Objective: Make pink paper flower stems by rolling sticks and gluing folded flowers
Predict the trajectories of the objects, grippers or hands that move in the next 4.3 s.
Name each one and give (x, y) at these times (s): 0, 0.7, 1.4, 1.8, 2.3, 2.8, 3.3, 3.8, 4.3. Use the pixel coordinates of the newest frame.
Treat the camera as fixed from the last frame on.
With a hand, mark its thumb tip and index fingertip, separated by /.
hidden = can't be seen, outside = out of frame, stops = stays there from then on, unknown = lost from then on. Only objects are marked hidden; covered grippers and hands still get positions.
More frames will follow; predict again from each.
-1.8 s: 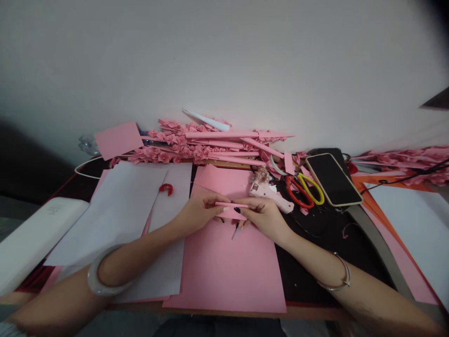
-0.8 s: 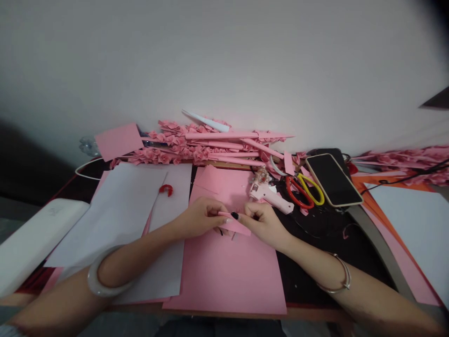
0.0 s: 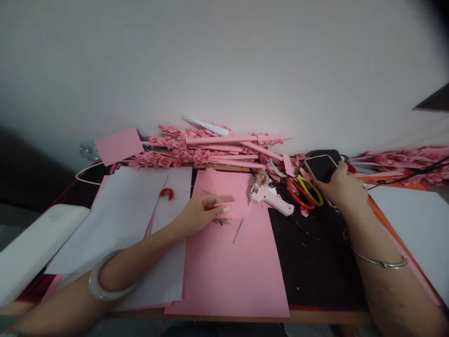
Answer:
small pink paper square: (231, 210) (235, 215) (234, 224) (234, 224) (234, 218) (235, 213) (233, 214) (237, 212) (238, 206)
left hand: (230, 209)/(225, 215) (229, 213)/(226, 221) (231, 218)/(234, 223) (231, 216)/(220, 223) (233, 227)/(233, 207) (232, 222)/(235, 205) (226, 203)/(226, 219) (231, 211)/(234, 212) (231, 207)/(228, 210)
right hand: (309, 176)/(338, 163) (279, 192)/(274, 181) (244, 220)/(246, 230) (243, 219)/(248, 230) (241, 212)/(246, 223) (238, 224)/(238, 206) (243, 211)/(241, 212) (249, 204)/(244, 206) (246, 209)/(245, 211)

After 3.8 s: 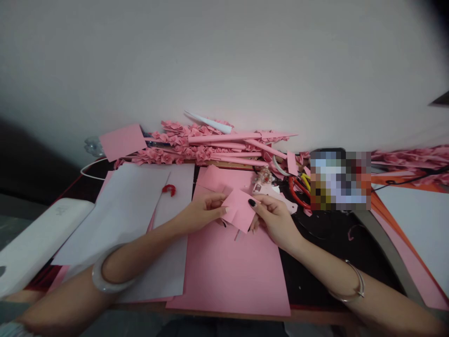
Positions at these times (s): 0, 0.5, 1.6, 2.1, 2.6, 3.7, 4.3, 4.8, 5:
left hand: (233, 209)/(236, 210) (232, 205)/(230, 207) (229, 208)/(227, 213) (228, 203)/(231, 197) (225, 204)/(233, 201) (226, 204)/(216, 211) (230, 209)/(235, 206) (226, 206)/(234, 202) (224, 201)/(232, 197)
right hand: (251, 201)/(246, 204) (248, 206)/(247, 209) (245, 212)/(244, 201) (248, 207)/(247, 215) (254, 208)/(246, 201) (243, 213)/(239, 214) (251, 205)/(246, 205) (264, 206)/(251, 201) (262, 206)/(249, 198)

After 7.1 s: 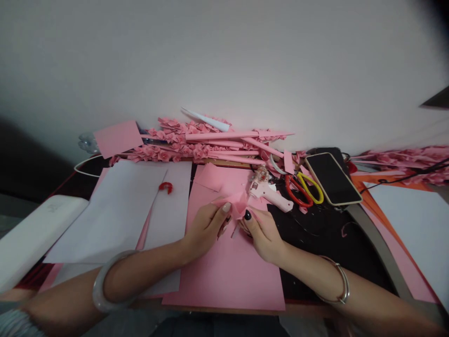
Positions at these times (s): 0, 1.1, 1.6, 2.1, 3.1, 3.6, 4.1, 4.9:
small pink paper square: (236, 202) (237, 190) (238, 189) (237, 187) (234, 190) (235, 198) stops
left hand: (230, 202)/(223, 229) (235, 191)/(241, 199) (233, 188)/(239, 187) (234, 187)/(238, 186) (231, 194)/(235, 185) (235, 200)/(236, 189) (234, 193)/(235, 197) (235, 191)/(237, 195)
right hand: (246, 213)/(250, 232) (240, 195)/(235, 203) (240, 195)/(236, 206) (241, 193)/(248, 200) (242, 196)/(244, 189) (244, 194)/(246, 200) stops

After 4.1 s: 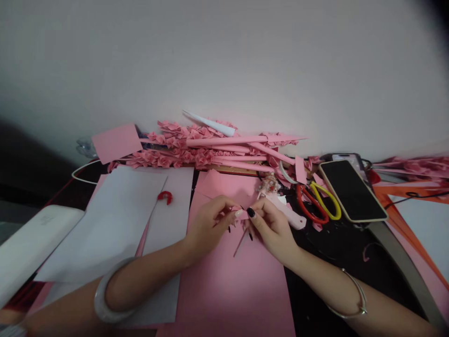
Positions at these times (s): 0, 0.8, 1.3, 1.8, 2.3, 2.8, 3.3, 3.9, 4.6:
small pink paper square: (242, 213) (240, 215) (240, 216) (239, 217) (240, 213) (239, 228) (243, 229) (246, 220) (247, 217)
left hand: (239, 211)/(240, 215) (240, 209)/(242, 213) (241, 210)/(241, 217) (242, 211)/(242, 220) (244, 213)/(243, 215) (246, 238)/(242, 222) (246, 230)/(245, 220) (246, 216)/(232, 221) (244, 213)/(240, 229)
right hand: (250, 212)/(250, 218) (248, 211)/(249, 218) (249, 212)/(250, 221) (249, 214)/(250, 223) (250, 212)/(251, 220) (241, 230)/(247, 245) (246, 222)/(263, 238) (254, 217)/(266, 233) (254, 215)/(264, 232)

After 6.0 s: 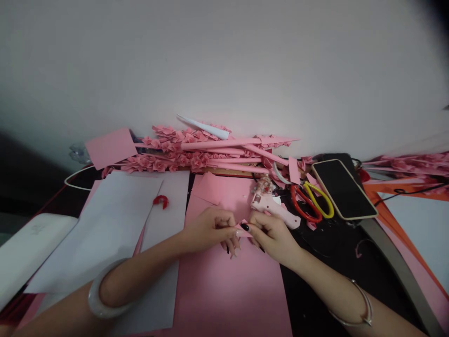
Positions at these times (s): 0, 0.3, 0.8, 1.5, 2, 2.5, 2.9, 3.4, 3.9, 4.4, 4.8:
small pink paper square: (243, 230) (241, 224) (241, 227) (235, 231) (236, 226) (237, 223) (238, 222) (239, 224) (238, 223) (236, 224) (238, 228)
left hand: (243, 231)/(232, 237) (243, 223)/(240, 231) (244, 229)/(234, 233) (240, 223)/(232, 236) (243, 235)/(231, 235) (242, 227)/(238, 237) (239, 220)/(234, 233) (240, 222)/(236, 234) (241, 221)/(237, 233) (240, 226)/(241, 222) (241, 234)/(242, 225)
right hand: (245, 223)/(257, 239) (248, 221)/(254, 236) (246, 222)/(255, 240) (243, 227)/(254, 243) (245, 224)/(254, 241) (247, 221)/(255, 240) (251, 223)/(255, 239) (252, 227)/(254, 241) (245, 228)/(253, 232) (241, 235)/(240, 236) (243, 225)/(246, 232)

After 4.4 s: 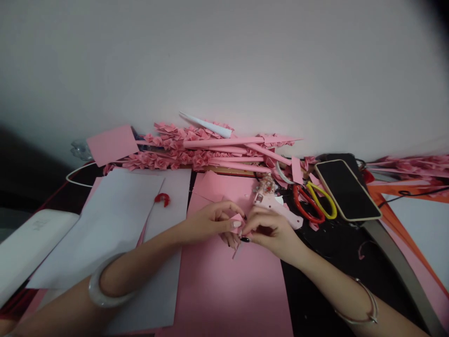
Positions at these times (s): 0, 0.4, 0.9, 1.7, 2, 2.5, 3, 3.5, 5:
small pink paper square: (238, 224) (240, 228) (241, 231) (242, 234) (242, 235) (242, 235) (242, 235) (244, 233) (243, 228)
left hand: (243, 225)/(243, 222) (243, 234)/(245, 224) (245, 238)/(250, 209) (246, 240)/(254, 211) (246, 240)/(254, 211) (246, 240)/(253, 210) (248, 238)/(254, 211) (246, 235)/(253, 208) (240, 227)/(242, 224)
right hand: (244, 235)/(242, 236) (245, 225)/(248, 232) (244, 222)/(248, 232) (245, 222)/(252, 230) (243, 220)/(253, 230) (244, 221)/(252, 230) (243, 224)/(250, 231) (247, 218)/(251, 224) (246, 225)/(252, 235)

